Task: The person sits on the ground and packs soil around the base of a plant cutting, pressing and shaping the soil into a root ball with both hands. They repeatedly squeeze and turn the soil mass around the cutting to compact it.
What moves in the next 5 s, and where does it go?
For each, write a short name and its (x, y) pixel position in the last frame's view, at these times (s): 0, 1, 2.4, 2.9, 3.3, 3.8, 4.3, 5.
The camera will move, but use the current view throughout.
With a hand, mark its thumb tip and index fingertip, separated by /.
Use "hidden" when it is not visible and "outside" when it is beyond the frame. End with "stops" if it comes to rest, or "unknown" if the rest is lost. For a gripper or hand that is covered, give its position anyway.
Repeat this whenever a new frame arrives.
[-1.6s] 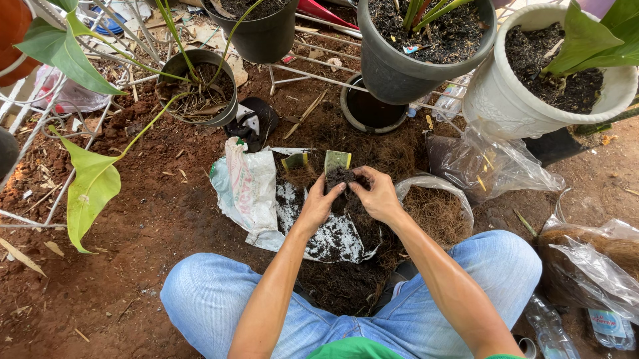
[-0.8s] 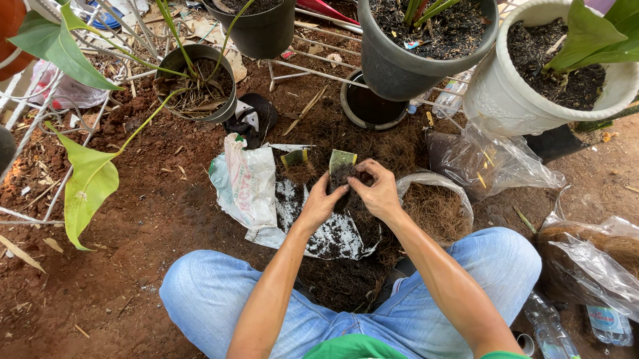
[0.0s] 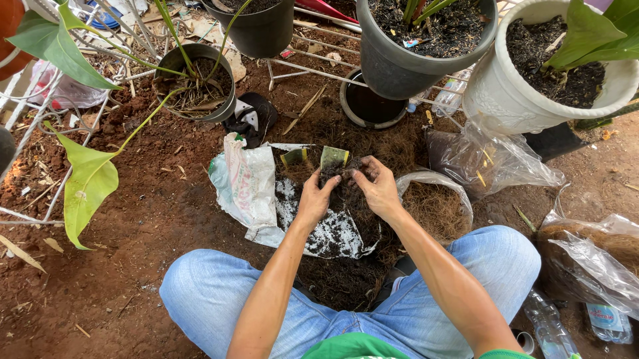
snake plant cutting with soil root ball: (332, 170) (329, 169) (342, 176) (344, 179) (345, 177) (343, 179) (343, 178) (337, 177)
left hand: (339, 178)/(332, 168) (335, 174)/(333, 167) (332, 173)/(342, 183) (333, 175)/(344, 183) (331, 170)/(336, 194) (330, 172)/(338, 192) (327, 170)/(339, 190) (318, 166)/(335, 189)
right hand: (351, 171)/(355, 165) (350, 174)/(352, 167) (341, 179)/(334, 172) (344, 178)/(335, 174) (350, 172)/(339, 172) (339, 182)/(333, 176) (335, 184)/(331, 177) (333, 188)/(332, 174)

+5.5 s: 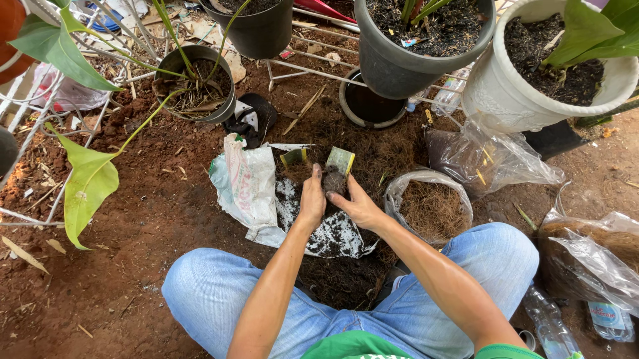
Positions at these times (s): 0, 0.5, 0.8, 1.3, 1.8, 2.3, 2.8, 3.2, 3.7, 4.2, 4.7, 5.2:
snake plant cutting with soil root ball: (335, 174) (336, 173) (334, 172) (335, 172) (341, 176) (339, 175) (342, 177) (348, 180) (349, 183) (349, 180) stops
left hand: (318, 165)/(337, 180) (327, 170)/(337, 177) (318, 167)/(331, 179) (320, 165)/(334, 173) (328, 172)/(341, 180) (324, 172)/(338, 181) (327, 171)/(338, 185) (331, 174)/(343, 189) (333, 173)/(344, 190) (329, 171)/(345, 186) (328, 171)/(345, 191) (322, 172)/(335, 186)
right hand: (328, 192)/(333, 170) (337, 184)/(335, 166) (336, 184)/(335, 167) (337, 189)/(337, 167) (344, 176)/(334, 172) (344, 182)/(335, 172) (345, 177)/(336, 176) (348, 181)/(342, 181) (342, 184)/(339, 177) (340, 179)/(333, 178) (336, 182)/(334, 174) (333, 186)/(331, 181)

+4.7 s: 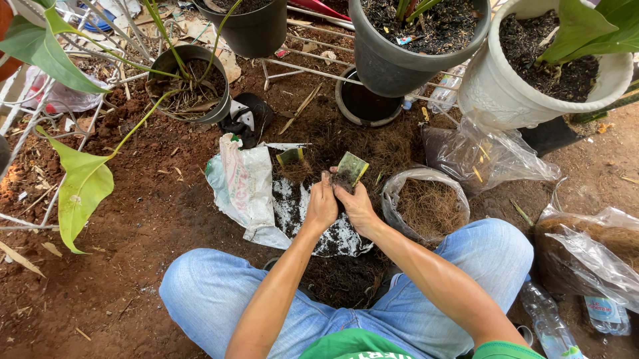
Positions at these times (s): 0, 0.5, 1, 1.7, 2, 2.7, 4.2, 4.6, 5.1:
snake plant cutting with soil root ball: (345, 177) (343, 176) (339, 172) (350, 167) (350, 166) (353, 157) (347, 162) stops
left hand: (325, 170)/(342, 190) (319, 171)/(333, 185) (322, 167)/(337, 180) (312, 157)/(307, 151) (308, 149)/(298, 145) (338, 162)/(328, 151) (302, 148)/(328, 146) (295, 169)/(310, 167) (297, 160)/(315, 156)
right hand: (333, 182)/(331, 173) (330, 185)/(328, 181) (331, 180)/(329, 171) (346, 159)/(333, 162) (344, 153)/(337, 159) (348, 147)/(340, 127) (338, 156)/(336, 146) (332, 160)/(329, 162) (336, 162)/(330, 143)

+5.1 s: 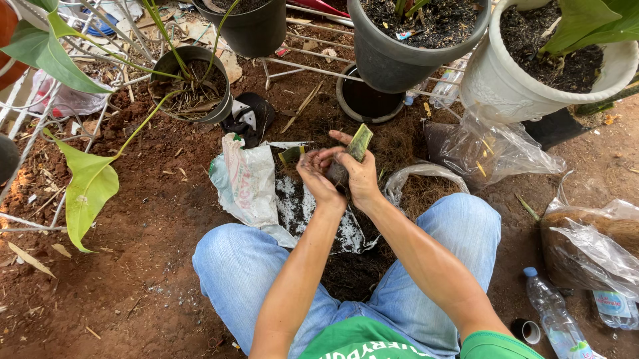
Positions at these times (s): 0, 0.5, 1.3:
left hand: (298, 158)/(316, 153) (295, 152)/(317, 144) (295, 166)/(319, 167)
right hand: (337, 158)/(331, 139) (342, 150)/(336, 138) (324, 159)/(323, 153)

